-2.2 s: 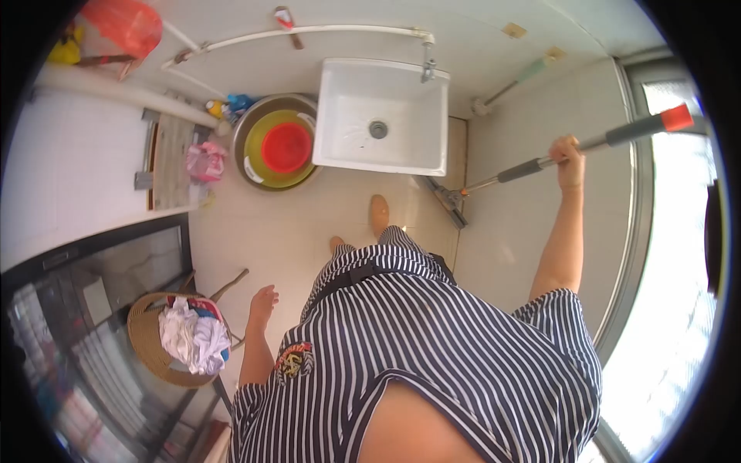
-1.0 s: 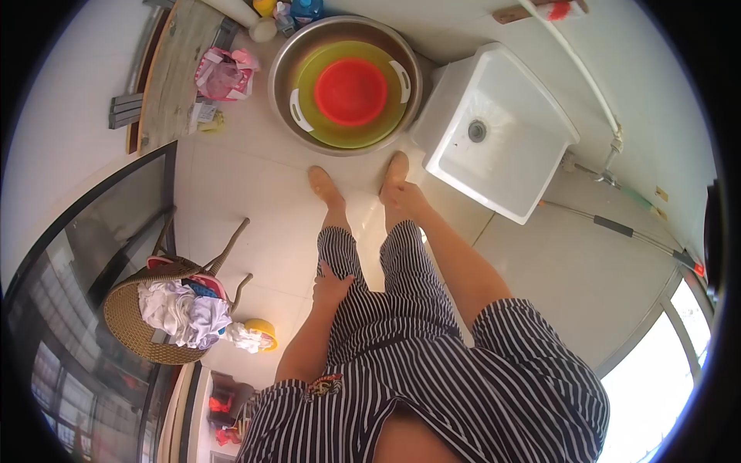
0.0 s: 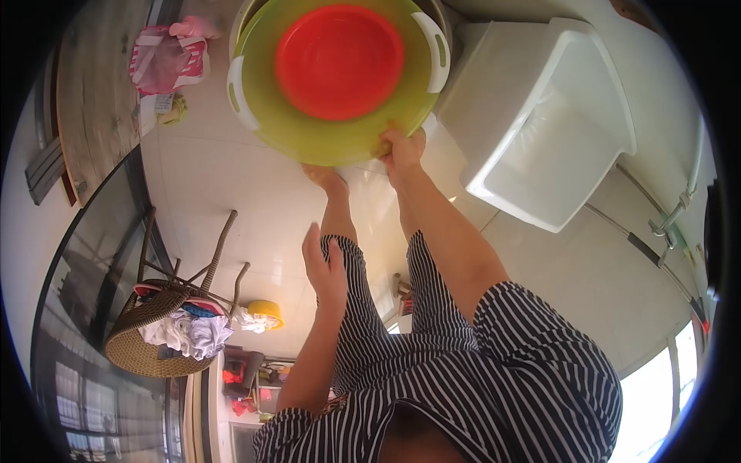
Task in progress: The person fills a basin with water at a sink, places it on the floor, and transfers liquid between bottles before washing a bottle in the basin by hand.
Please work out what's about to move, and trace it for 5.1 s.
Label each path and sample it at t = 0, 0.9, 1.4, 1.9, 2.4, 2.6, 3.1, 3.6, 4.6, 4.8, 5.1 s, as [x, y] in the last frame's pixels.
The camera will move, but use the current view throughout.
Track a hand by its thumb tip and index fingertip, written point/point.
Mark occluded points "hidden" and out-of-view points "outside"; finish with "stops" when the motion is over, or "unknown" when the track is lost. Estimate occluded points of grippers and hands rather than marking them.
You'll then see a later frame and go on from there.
green plastic basin: [338, 79] [386, 200] [361, 220] [516, 344] [617, 391] hidden hidden hidden [643, 361] [631, 365] [625, 358]
small red basin: [339, 61] [318, 59] [289, 70] stops
metal faucet handle: [668, 234] [668, 234] [668, 234] [668, 234] [661, 246] [658, 237] [656, 229] [653, 217] stops
left hand: [334, 244]/[313, 227] [297, 103]/[286, 97] [269, 140]/[250, 141] [312, 350]/[302, 303] [454, 356]/[447, 313] [550, 294]/[545, 251] [577, 290]/[573, 260] [570, 293]/[568, 265] [393, 358]/[381, 342] [414, 355]/[404, 342] [447, 350]/[439, 335]
right hand: [387, 130]/[389, 126] [414, 251]/[410, 250] [410, 271]/[402, 267] [506, 260]/[497, 247] [654, 246]/[655, 232] [648, 239]/[654, 225] [656, 250]/[662, 230] [634, 254]/[635, 240] [579, 243]/[572, 237] [576, 239]/[569, 234] [575, 234]/[567, 228]

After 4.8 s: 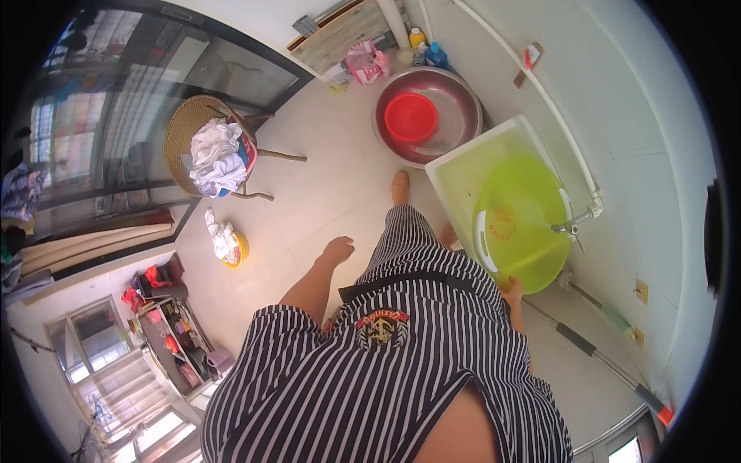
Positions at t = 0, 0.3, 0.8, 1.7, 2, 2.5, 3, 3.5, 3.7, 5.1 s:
left hand: [352, 248]/[353, 242] [377, 249]/[380, 241] [378, 249]/[381, 246] [378, 245]/[381, 241] [378, 245]/[380, 241] [378, 249]/[379, 244] [377, 249]/[379, 243] [376, 245]/[381, 238] stops

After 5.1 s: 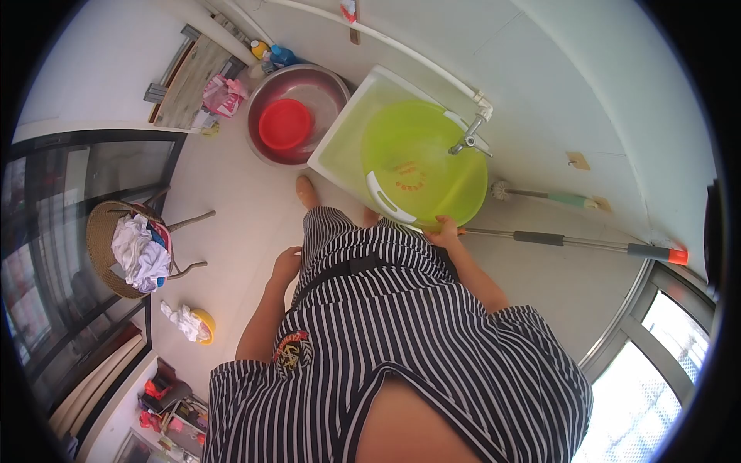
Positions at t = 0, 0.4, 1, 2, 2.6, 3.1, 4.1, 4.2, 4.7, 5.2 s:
green plastic basin: [424, 164] [423, 165] [422, 164] [417, 161] [412, 161] [379, 173] [239, 229] [238, 229] stops
left hand: [298, 257]/[301, 247] [298, 257]/[300, 248] [383, 186]/[376, 188] [383, 187]/[377, 175] [373, 182]/[366, 169] [328, 203]/[326, 188] [216, 269]/[227, 264] [222, 272]/[232, 265] [219, 259]/[224, 256] [233, 190]/[231, 184]
right hand: [437, 215]/[433, 214] [437, 215]/[433, 214] [437, 214]/[434, 211] [447, 170]/[454, 157] [447, 207]/[448, 201] [416, 226]/[425, 210] [252, 210]/[252, 202] [241, 208]/[240, 200] [238, 200]/[239, 194] [262, 125]/[268, 123]

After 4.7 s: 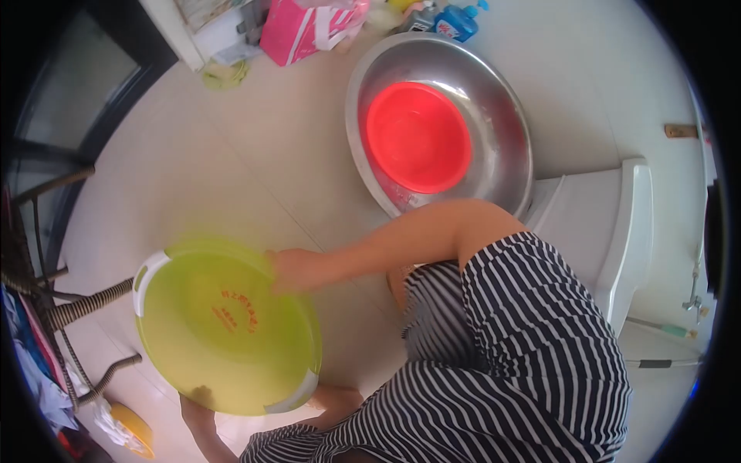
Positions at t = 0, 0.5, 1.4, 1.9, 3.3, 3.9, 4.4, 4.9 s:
grey pump bottle: [421, 20] [421, 20] [418, 23] [312, 68] [302, 80] stops
blue detergent bottle: [456, 23] [456, 23] [456, 23] [456, 23] [232, 152] [222, 179] stops
left hand: [178, 387]/[187, 378] [262, 257]/[258, 237] [332, 213]/[292, 170] [333, 212]/[294, 166] [337, 205]/[303, 164] [324, 207]/[291, 173] [323, 203]/[294, 172] [310, 196]/[294, 172]
right hand: [264, 288]/[261, 266] [382, 112]/[389, 115] [426, 6]/[429, 4] [321, 41]/[315, 31] [216, 171]/[205, 155] outside outside outside

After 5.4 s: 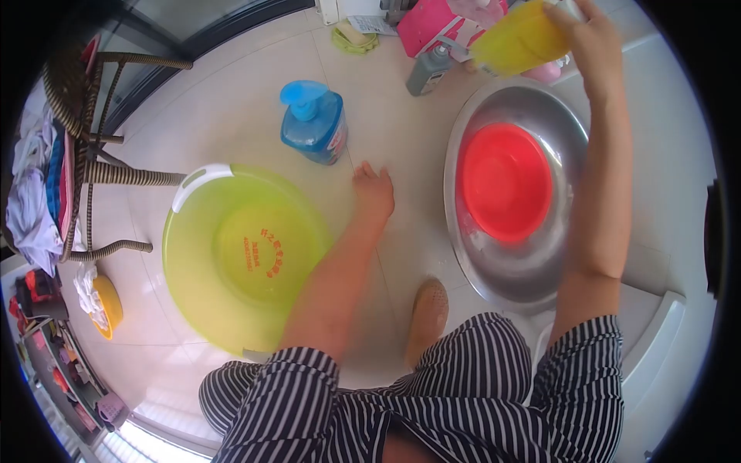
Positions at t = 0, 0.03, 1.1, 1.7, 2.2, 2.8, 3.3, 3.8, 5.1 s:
blue detergent bottle: [315, 127] [315, 127] [335, 133] [336, 138] [332, 131] [320, 127] [323, 128] [331, 135] [331, 135]
blue pump dispenser head: [302, 95] [302, 95] [328, 108] [324, 110] [312, 109] [315, 100] [319, 105] stops
yellow bottle: [521, 38] [511, 46] [383, 212] [383, 212] [383, 212] [383, 212] [383, 212] [391, 210] [379, 216]
white bottle cap: [570, 12] [563, 18] [384, 215] [384, 215] [384, 215] [384, 215] [384, 215] [386, 213] [378, 217]
left hand: [387, 197]/[383, 170] [391, 204]/[385, 184] [342, 126]/[337, 100] [358, 126]/[348, 94] [352, 110]/[337, 102] [295, 122]/[285, 98] [268, 145]/[259, 121] [405, 237]/[404, 191] [385, 233]/[402, 203]
right hand: [548, 6]/[558, 4] [540, 13]/[549, 8] [350, 155]/[335, 98] [348, 158]/[341, 99] [332, 163]/[343, 106] [330, 158]/[350, 103] [332, 161]/[350, 103] [405, 221]/[386, 176] [373, 241]/[388, 193]

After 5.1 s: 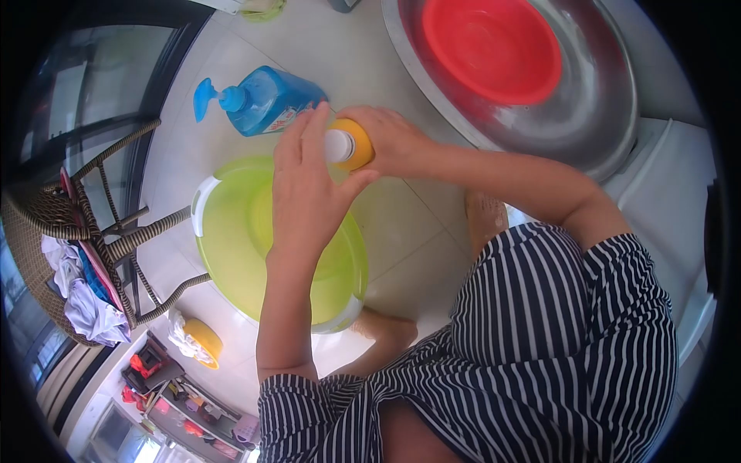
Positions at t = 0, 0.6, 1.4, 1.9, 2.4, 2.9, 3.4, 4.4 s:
blue pump dispenser head: [210, 98] [210, 98] [210, 97] [122, 146] [116, 177] [165, 154] hidden hidden
yellow bottle: [352, 144] [348, 142] [354, 142] [340, 120] [322, 93] [306, 89] [309, 92] hidden
white bottle cap: [337, 146] [412, 218] [389, 179] [389, 179] [389, 179] [389, 179] [389, 179] hidden
left hand: [340, 158]/[331, 120] [414, 232]/[406, 202] [245, 92]/[230, 83] [156, 118]/[143, 111] [88, 178]/[90, 163] [105, 188]/[114, 174] [91, 213]/[102, 194] unknown
right hand: [357, 170]/[342, 118] [358, 170]/[340, 116] [363, 170]/[354, 115] [351, 166]/[340, 95] [324, 142]/[319, 69] [310, 128]/[308, 61] [307, 124]/[308, 66] unknown

